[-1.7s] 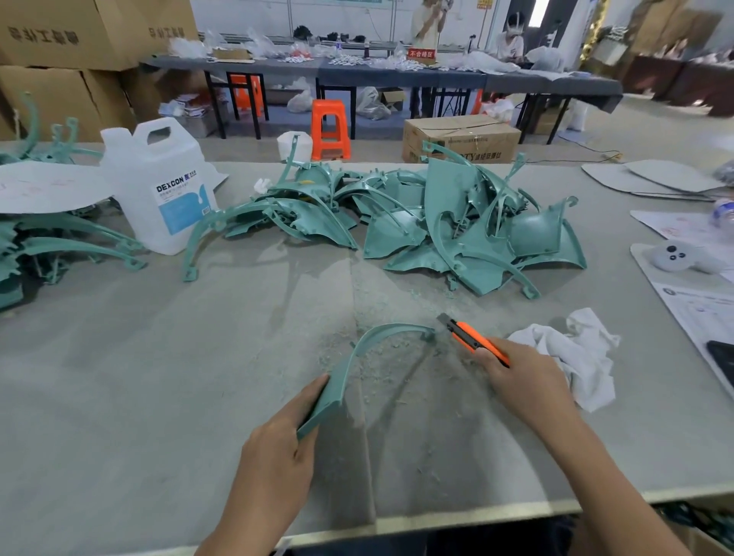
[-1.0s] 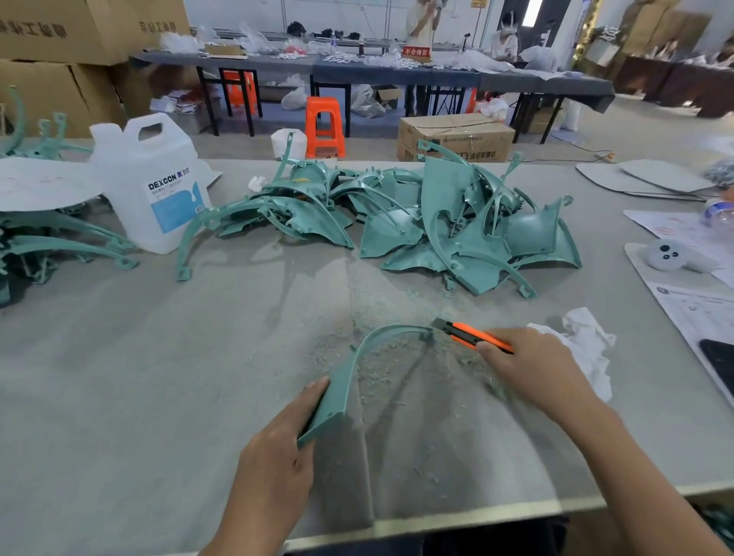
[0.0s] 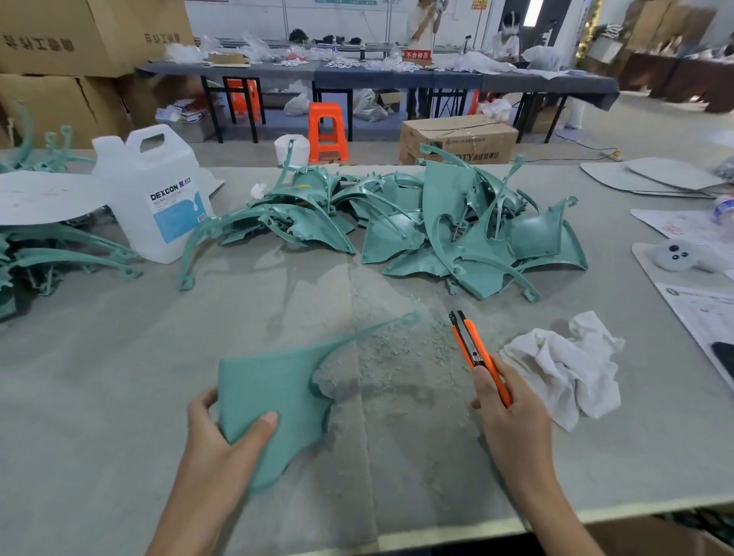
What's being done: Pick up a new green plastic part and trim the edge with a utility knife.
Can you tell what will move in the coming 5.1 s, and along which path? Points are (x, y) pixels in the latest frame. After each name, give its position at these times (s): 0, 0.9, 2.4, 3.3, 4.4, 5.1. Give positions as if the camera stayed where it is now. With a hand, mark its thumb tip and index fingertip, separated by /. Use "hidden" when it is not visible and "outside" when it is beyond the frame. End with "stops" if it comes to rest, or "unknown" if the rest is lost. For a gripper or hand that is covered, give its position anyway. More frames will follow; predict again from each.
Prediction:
green plastic part: (281, 395) (290, 388) (304, 392) (306, 393) (202, 408) (229, 327)
orange utility knife: (478, 353) (358, 390) (373, 389) (369, 391) (442, 342) (410, 378)
left hand: (271, 419)/(229, 394) (333, 411)/(274, 370) (342, 405)/(297, 371) (342, 409)/(295, 374) (291, 405)/(285, 358) (329, 361)/(334, 351)
right hand: (480, 369)/(472, 361) (359, 410)/(357, 383) (389, 407)/(394, 419) (379, 402)/(379, 405) (457, 373)/(433, 385) (403, 396)/(412, 382)

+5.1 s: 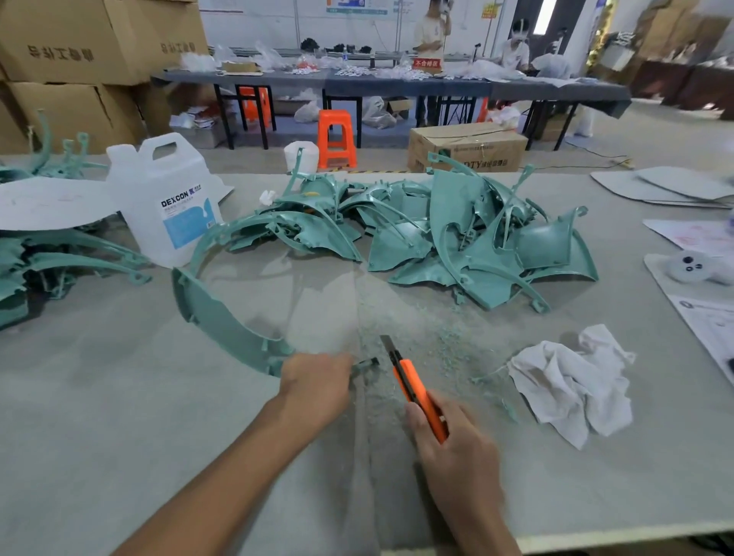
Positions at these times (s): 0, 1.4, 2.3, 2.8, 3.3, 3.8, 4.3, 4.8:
green plastic part: (235, 335) (229, 409) (251, 410) (337, 370) (333, 373) stops
orange utility knife: (415, 390) (422, 380) (434, 370) (413, 388) (401, 420) (392, 426) (403, 415) (410, 396)
left hand: (334, 370)/(339, 360) (358, 348)/(358, 356) (248, 404)/(223, 392) (350, 410)/(323, 354) (349, 419)/(310, 357) (352, 415)/(310, 358) (349, 414)/(309, 359) (347, 419)/(312, 359)
right hand: (408, 408)/(417, 394) (420, 395)/(424, 389) (435, 391)/(435, 386) (416, 410)/(421, 394) (405, 446)/(407, 426) (395, 451)/(399, 434) (408, 444)/(414, 427) (420, 416)/(420, 401)

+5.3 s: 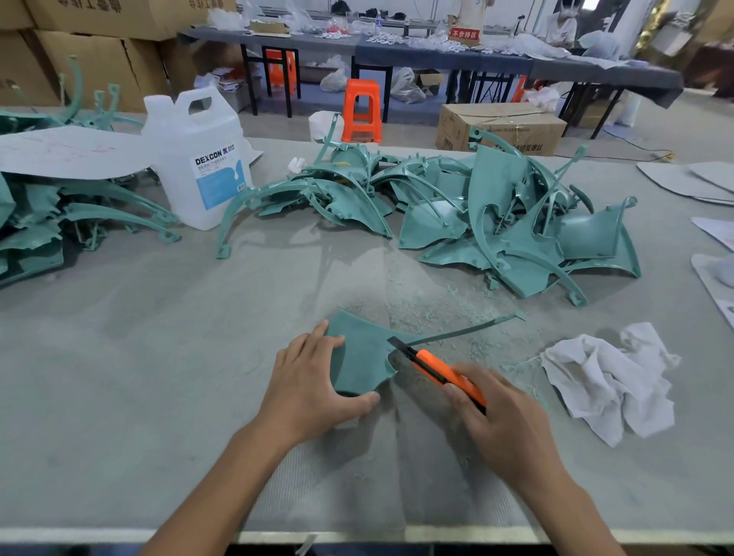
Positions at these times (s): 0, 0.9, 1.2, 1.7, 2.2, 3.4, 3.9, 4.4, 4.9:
green plastic part: (361, 352) (382, 366) (405, 378) (400, 318) (395, 330) (400, 320) (329, 253) (359, 346) (354, 347)
orange utility knife: (442, 371) (480, 366) (492, 367) (462, 372) (472, 368) (503, 365) (492, 363) (430, 393) (394, 362)
left hand: (377, 396)/(342, 333) (392, 425)/(352, 350) (409, 458)/(389, 346) (375, 343)/(367, 339) (371, 360)/(368, 351) (373, 345)/(386, 322) (311, 236)/(313, 206) (347, 314)/(365, 284) (335, 340)/(333, 327)
right hand: (448, 388)/(446, 375) (481, 392)/(483, 379) (492, 390)/(494, 379) (468, 406)/(468, 384) (468, 397)/(476, 378) (486, 402)/(491, 384) (490, 397)/(495, 380) (428, 420)/(424, 389) (386, 391)/(387, 355)

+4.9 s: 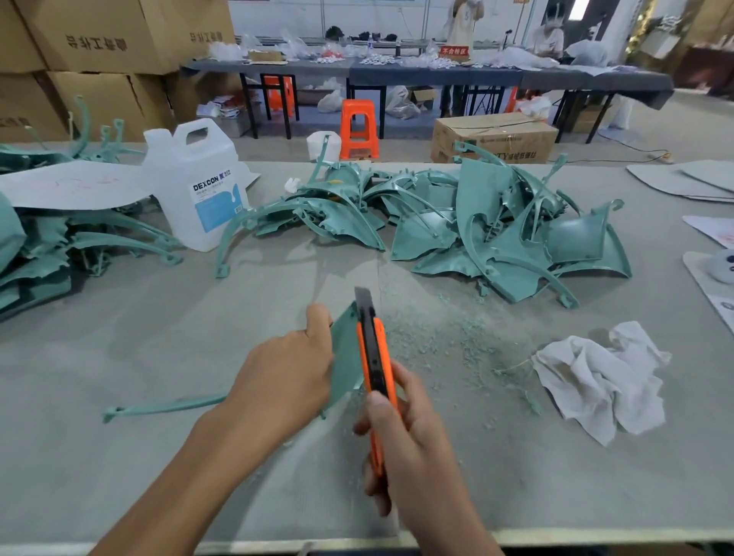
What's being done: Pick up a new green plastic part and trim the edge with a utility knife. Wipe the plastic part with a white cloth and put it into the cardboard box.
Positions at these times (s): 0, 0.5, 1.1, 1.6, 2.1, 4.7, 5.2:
green plastic part: (343, 355) (340, 351) (325, 374) (307, 323) (313, 331) outside hidden
orange utility knife: (375, 367) (478, 401) (478, 401) (478, 401) (478, 401) hidden hidden
white cloth: (602, 379) (602, 379) (574, 384) (349, 371) (362, 356) hidden (576, 378)
left hand: (325, 350)/(321, 337) (317, 339)/(335, 327) (305, 421)/(304, 375) (305, 336)/(376, 349) (318, 335)/(391, 345) unknown
right hand: (371, 396)/(372, 361) (510, 367)/(515, 355) (577, 374)/(570, 377) (325, 414)/(331, 349) (344, 404)/(338, 362) unknown

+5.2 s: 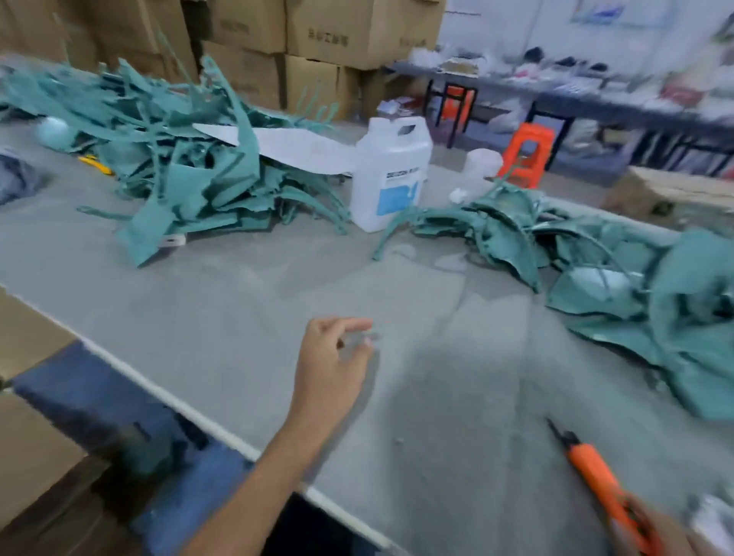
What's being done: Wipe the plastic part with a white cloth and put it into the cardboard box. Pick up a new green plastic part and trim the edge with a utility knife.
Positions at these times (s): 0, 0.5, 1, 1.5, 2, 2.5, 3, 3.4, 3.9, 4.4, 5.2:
green plastic part: (608, 332) (620, 331) (608, 312) (422, 374) (471, 383) (469, 388) (469, 385) (468, 386) (472, 385) (461, 380) (462, 428)
orange utility knife: hidden (631, 497) (633, 494) (665, 504) (553, 466) (552, 430) (539, 419) (558, 437) (552, 444) (589, 428) (549, 434)

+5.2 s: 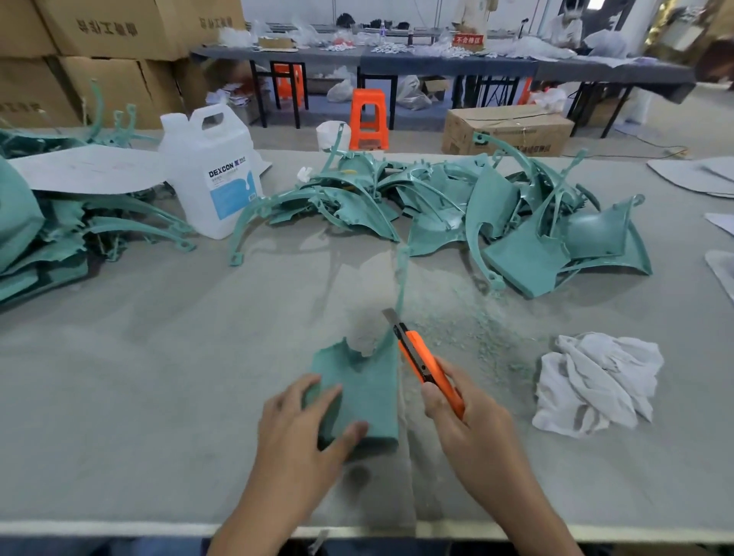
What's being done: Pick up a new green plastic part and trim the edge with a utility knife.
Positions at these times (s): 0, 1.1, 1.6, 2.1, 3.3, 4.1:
green plastic part: (361, 390) (389, 393) (427, 403) (431, 407) (419, 411) (397, 391)
orange utility knife: (425, 362) (408, 376) (440, 382) (449, 392) (463, 377) (460, 366)
left hand: (361, 427)/(341, 392) (394, 448)/(384, 418) (419, 438)/(409, 419) (427, 439)/(413, 423) (423, 473)/(397, 405) (425, 412)/(367, 338)
right hand: (427, 388)/(422, 361) (416, 396)/(411, 361) (443, 401)/(438, 367) (455, 409)/(447, 378) (473, 391)/(456, 365) (467, 386)/(460, 356)

